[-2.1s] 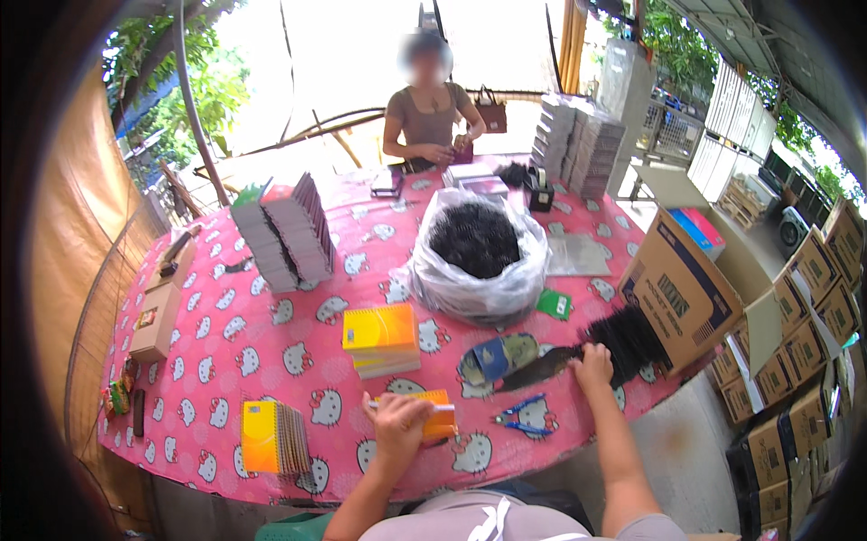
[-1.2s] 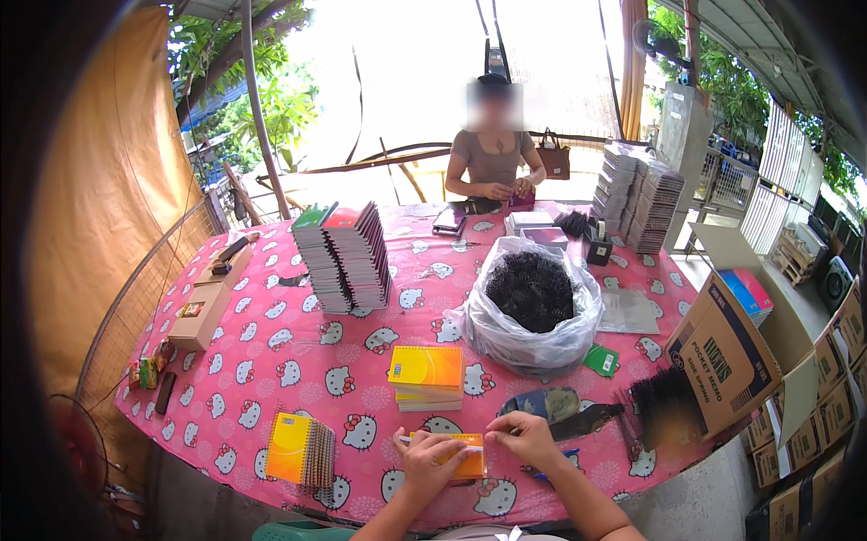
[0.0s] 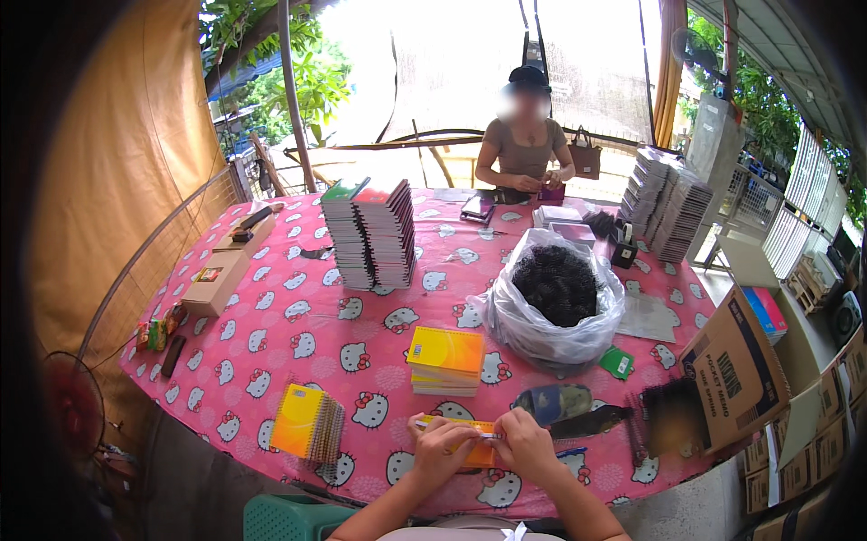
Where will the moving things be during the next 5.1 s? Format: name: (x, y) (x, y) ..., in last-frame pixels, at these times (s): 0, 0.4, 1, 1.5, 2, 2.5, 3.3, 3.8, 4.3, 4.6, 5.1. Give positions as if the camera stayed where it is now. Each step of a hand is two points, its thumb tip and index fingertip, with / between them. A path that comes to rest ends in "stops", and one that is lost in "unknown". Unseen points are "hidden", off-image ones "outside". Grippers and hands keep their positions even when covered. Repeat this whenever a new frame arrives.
yellow-orange pocket notebook: (458, 436) (459, 434) (464, 433) (466, 435) (476, 436) (474, 432) (478, 437) (362, 408) (297, 417) stops
yellow-orange pocket notebook: (471, 453) (471, 453) (471, 453) (471, 453) (471, 453) (471, 453) (471, 453) (471, 453) (471, 453) (471, 453) (460, 424)
blue and camouflage slipper: (553, 404) (553, 404) (549, 405) (533, 422) (490, 401) (535, 409) stops
blue-handled cutting pliers: (570, 456) (570, 456) (570, 456) (570, 456) (570, 456) (570, 456) (492, 471) (540, 457) (534, 478) stops
black spiral binding coil: (496, 438) (496, 440) (511, 438) (490, 442) (481, 431) (476, 422) (478, 430) (337, 384) (280, 413) stops
black spiral binding coil: hidden hidden hidden hidden hidden hidden hidden hidden (636, 425) (636, 422) (547, 435)
left hand: (475, 440)/(476, 433) (476, 440)/(477, 435) (479, 441)/(475, 429) (483, 443)/(478, 424) (445, 426)/(444, 409) (454, 430)/(451, 420) (473, 454)/(464, 447) (320, 417)/(316, 429) (271, 427)/(267, 429) (354, 411)/(340, 395) (481, 430)/(478, 423)
right hand: (487, 437)/(498, 429) (489, 437)/(496, 432) (562, 424)/(572, 397) (532, 424)/(531, 406) (510, 412)/(512, 398) (555, 432)/(565, 406) (501, 490)/(508, 459) (540, 479)/(550, 449) (630, 425)/(644, 416) (639, 421)/(644, 419) (556, 442)/(557, 428)

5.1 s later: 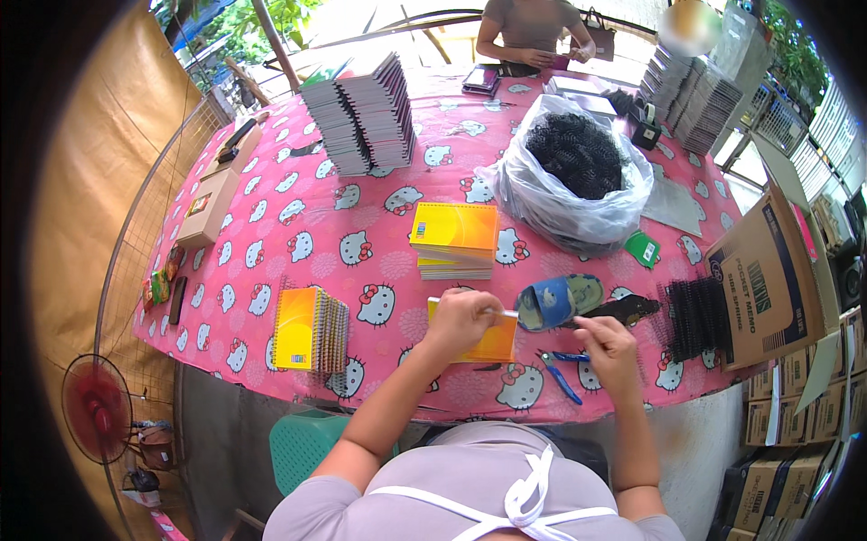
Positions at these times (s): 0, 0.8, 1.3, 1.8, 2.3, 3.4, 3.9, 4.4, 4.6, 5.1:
yellow-orange pocket notebook: (474, 312) (475, 328) (473, 333) (474, 334) (475, 337) (479, 332) stops
black spiral binding coil: (572, 326) (527, 336) (526, 339) (526, 342) (525, 343) (527, 337) (522, 337) stops
left hand: (498, 319)/(495, 311) (494, 334)/(494, 325) (496, 341)/(493, 332) (496, 344)/(494, 333) (497, 343)/(495, 336) (501, 340)/(494, 330) (502, 341)/(500, 330) (507, 337)/(502, 326) (501, 339)/(497, 328) (491, 336)/(490, 323)
right hand: (582, 335)/(582, 319) (528, 338)/(522, 325) (530, 336)/(521, 328) (530, 340)/(522, 331) (530, 343)/(522, 334) (521, 346)/(523, 327) (522, 339)/(526, 331) (519, 342)/(524, 332) (518, 339)/(523, 335) (584, 310)/(591, 280)

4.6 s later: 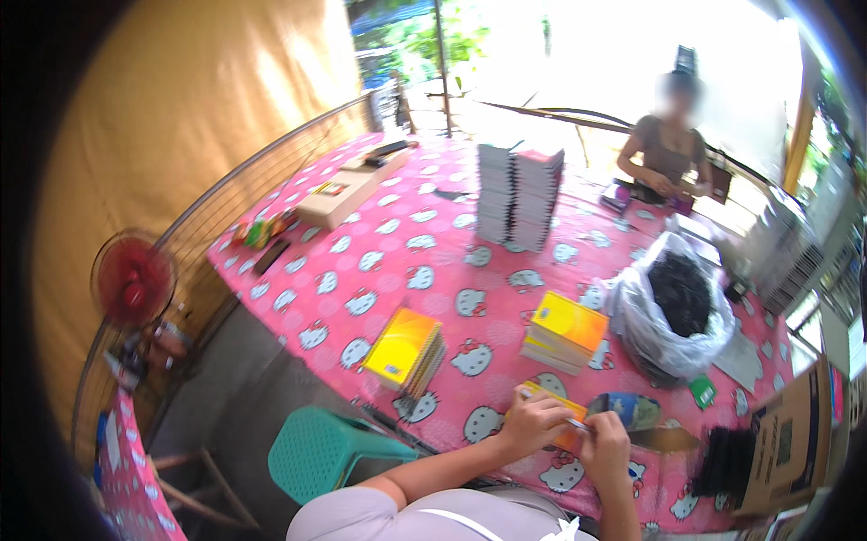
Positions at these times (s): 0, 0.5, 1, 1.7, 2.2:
blue and camouflage slipper: (625, 410) (622, 412) (642, 429) (590, 392) (590, 391)
black spiral binding coil: (584, 427) (586, 429) (595, 435) (588, 418) (572, 408)
left hand: (570, 426)/(570, 416) (563, 421)/(568, 410) (566, 422)/(570, 405) (549, 395)/(550, 382) (533, 393)/(541, 376)
right hand: (584, 430)/(591, 428) (638, 428)/(654, 404) (615, 426)/(625, 403) (606, 411)/(610, 389) (615, 410)/(618, 392)

